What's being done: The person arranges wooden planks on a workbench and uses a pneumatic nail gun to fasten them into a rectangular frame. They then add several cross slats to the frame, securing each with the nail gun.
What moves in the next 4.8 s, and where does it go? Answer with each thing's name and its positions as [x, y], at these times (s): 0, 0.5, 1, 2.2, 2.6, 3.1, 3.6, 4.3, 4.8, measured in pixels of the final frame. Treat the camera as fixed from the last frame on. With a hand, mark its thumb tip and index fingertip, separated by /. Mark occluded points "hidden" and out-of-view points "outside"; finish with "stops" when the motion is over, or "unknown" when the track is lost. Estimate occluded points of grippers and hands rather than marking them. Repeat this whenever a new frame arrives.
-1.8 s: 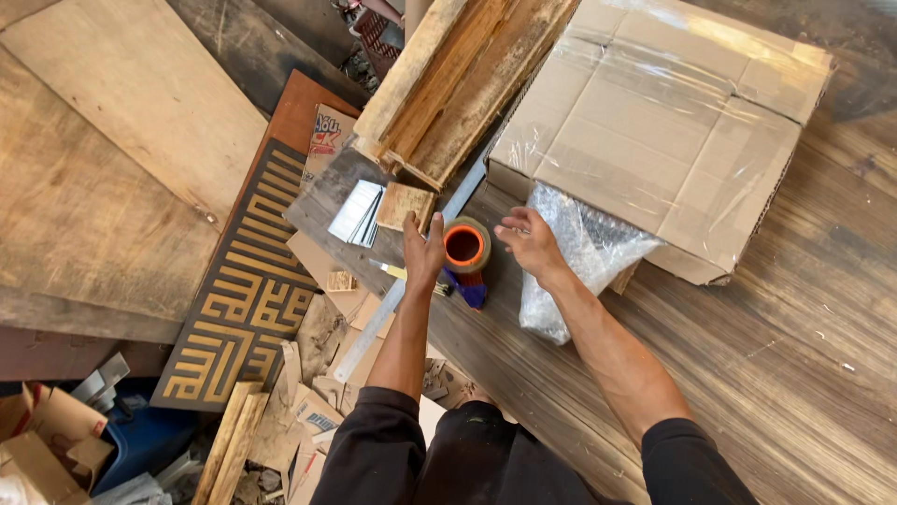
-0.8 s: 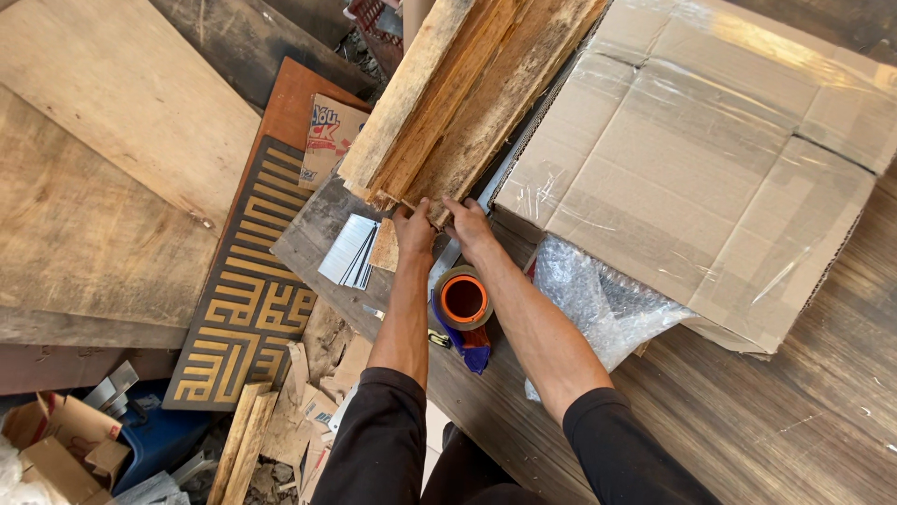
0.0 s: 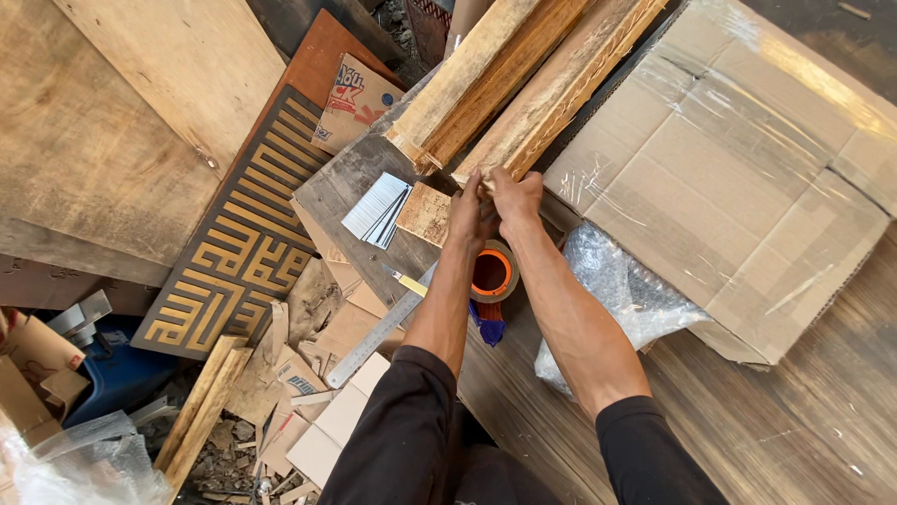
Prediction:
long dark-speckled wooden plank: [561, 73] [674, 66] outside outside outside outside outside [841, 347] [830, 337]
long wooden plank with dark knot: [586, 81] [720, 78] outside outside outside outside outside outside outside
left hand: [479, 172]/[467, 191] [593, 200]/[579, 194] [728, 314]/[718, 306] outside outside outside [760, 482]/[746, 467] [694, 439]/[674, 403] [571, 357]/[526, 327]
right hand: [490, 173]/[508, 177] [641, 197]/[642, 193] [808, 388]/[844, 360] outside outside outside outside outside [734, 466]/[763, 445]

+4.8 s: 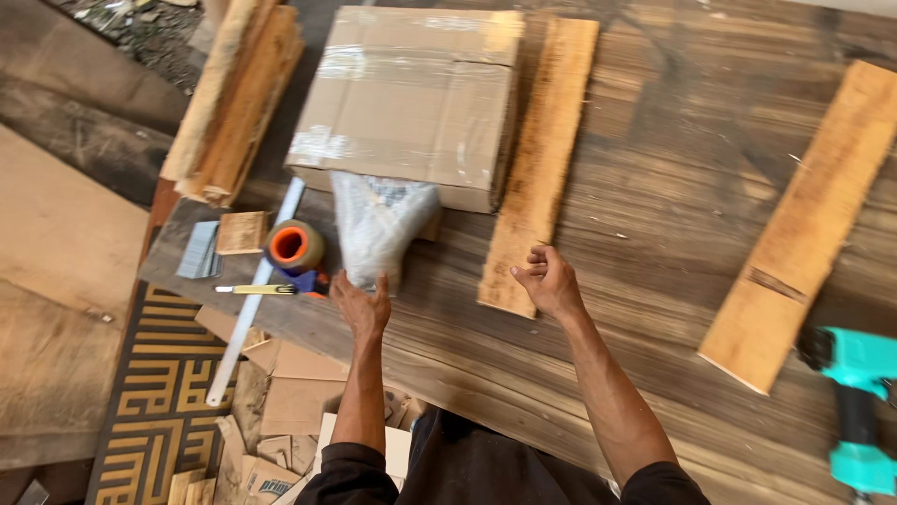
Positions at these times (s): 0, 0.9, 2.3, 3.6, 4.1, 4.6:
cardboard and bubble-wrap package: [409, 112] [417, 109] [533, 92] [413, 70] stops
left hand: [379, 270]/[342, 269] [401, 264]/[392, 251] [518, 282]/[504, 251] [331, 229]/[312, 220] [240, 231]/[220, 235] [182, 178]/[177, 194]
right hand: [513, 274]/[533, 252] [370, 243]/[392, 240] [491, 257]/[509, 245] [346, 226]/[386, 197] [297, 229]/[325, 198] [216, 171]/[251, 163]

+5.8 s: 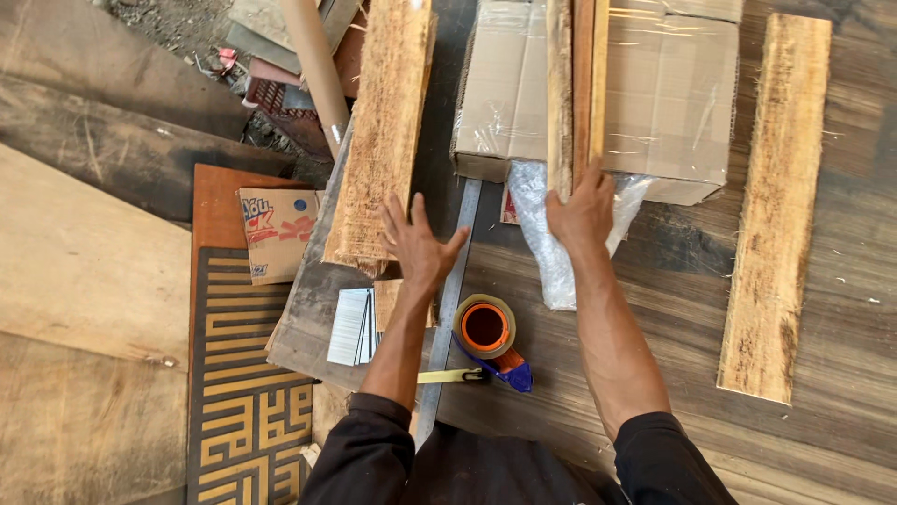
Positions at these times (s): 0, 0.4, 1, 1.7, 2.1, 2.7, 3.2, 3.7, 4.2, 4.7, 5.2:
stack of white-flecked short planks: hidden hidden hidden hidden hidden [377, 164] [371, 129] [511, 115] [513, 121] [510, 117] [529, 125]
stack of tan short planks: hidden hidden hidden hidden hidden [436, 168] [453, 143] [649, 139] [650, 145] [642, 141] [642, 141]
short rough wooden plank: [383, 123] [379, 120] [383, 102] [383, 120] [400, 121] [404, 125] [444, 121] [673, 128] [671, 136] [704, 140] outside
left hand: [469, 232]/[418, 194] [414, 249]/[349, 209] [372, 221]/[339, 214] [372, 205]/[337, 214] [355, 191]/[366, 210] [399, 224]/[389, 239] [390, 225]/[381, 233] [486, 203]/[475, 214] [500, 194]/[497, 211] [501, 202]/[451, 194] [759, 391]/[763, 312]
right hand: [545, 199]/[593, 159] [438, 227]/[455, 183] [377, 214]/[394, 213] [397, 231]/[417, 222] [397, 228]/[440, 216] [412, 223]/[436, 215] [473, 247]/[481, 215] [645, 244]/[654, 232] [678, 241]/[700, 237] [658, 265]/[705, 221] [789, 320]/[839, 311]

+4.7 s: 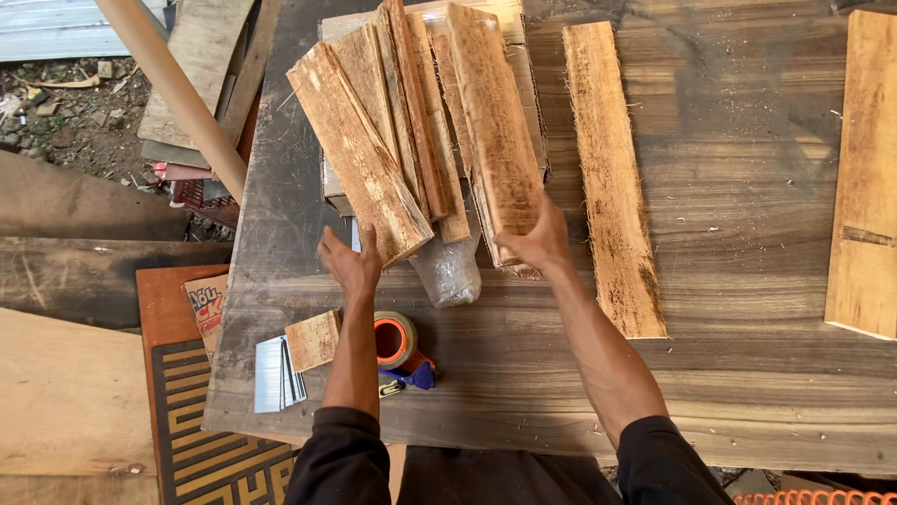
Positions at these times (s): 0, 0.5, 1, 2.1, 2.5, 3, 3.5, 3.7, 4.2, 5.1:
long dark-speckled wooden plank: [610, 175] [610, 175] [610, 175] [622, 149] [627, 137] [633, 139] [632, 138] [633, 142] [623, 147] [614, 142]
short rough wooden plank: [498, 133] [683, 147] [780, 211] [794, 252] [823, 225] [819, 229] [816, 233] stops
left hand: [368, 224]/[330, 228] [608, 324]/[595, 257] [677, 290]/[675, 256] [667, 342]/[666, 295] [663, 289]/[648, 251] [675, 290]/[651, 257] [677, 290]/[653, 256] [679, 291]/[655, 256] [675, 291]/[649, 253] [666, 267]/[634, 249]
right hand: [498, 241]/[530, 196] [595, 255]/[651, 240] [665, 291]/[698, 278] [686, 289]/[677, 215] [719, 274]/[698, 201] [715, 289]/[680, 226] [710, 293]/[674, 232] [710, 294]/[674, 231] [715, 291]/[673, 230] [705, 296]/[678, 229]

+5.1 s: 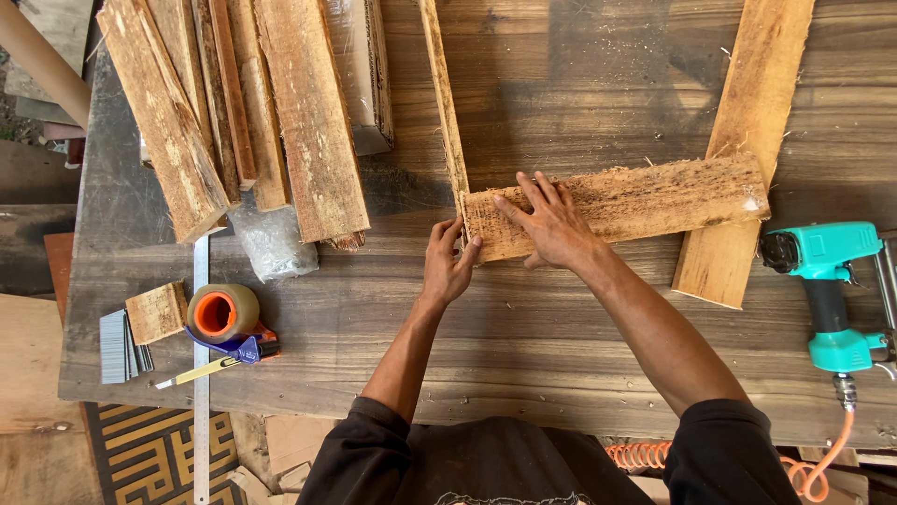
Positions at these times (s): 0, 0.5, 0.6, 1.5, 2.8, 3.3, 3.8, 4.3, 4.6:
long dark-speckled wooden plank: [446, 98] [442, 87] [442, 87] [442, 87] [442, 87] [436, 64] [437, 75] [436, 69] [436, 66]
teal pneumatic nail gun: [834, 295] [834, 295] [834, 295] [832, 288] [674, 146] [538, 144] [539, 154] [531, 160] [540, 160]
left hand: [479, 240]/[461, 219] [566, 237]/[546, 206] [626, 245]/[614, 213] [772, 272]/[782, 220] [472, 235]/[440, 230] [465, 242]/[461, 237] [469, 242]/[447, 236] [473, 239]/[415, 243] [469, 237]/[415, 242]
right hand: [527, 269]/[497, 197] [591, 249]/[618, 193] [644, 243]/[675, 200] [793, 325]/[831, 279] [689, 203]/[717, 190] [559, 186]/[580, 175] [565, 188]/[563, 171] [563, 185]/[560, 166] [551, 207]/[556, 186]

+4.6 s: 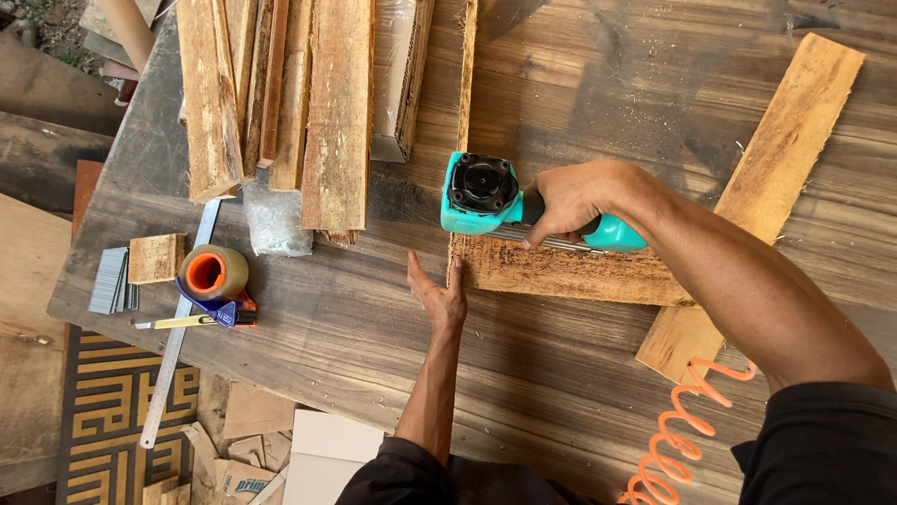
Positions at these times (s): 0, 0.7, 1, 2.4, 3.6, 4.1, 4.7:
long dark-speckled wooden plank: [465, 95] [465, 98] [466, 99] [466, 105] [465, 115] stops
left hand: [457, 258]/[407, 250] [455, 257]/[409, 248] [457, 257]/[409, 249] [458, 260]/[413, 249] [461, 263]/[442, 252] [463, 261]/[414, 254] [467, 262]/[416, 255]
right hand: [526, 249]/[539, 231] [530, 244]/[534, 214] [521, 229]/[527, 203] [512, 238]/[530, 164] [532, 241]/[529, 223] [531, 243]/[513, 222] [547, 244]/[542, 220]

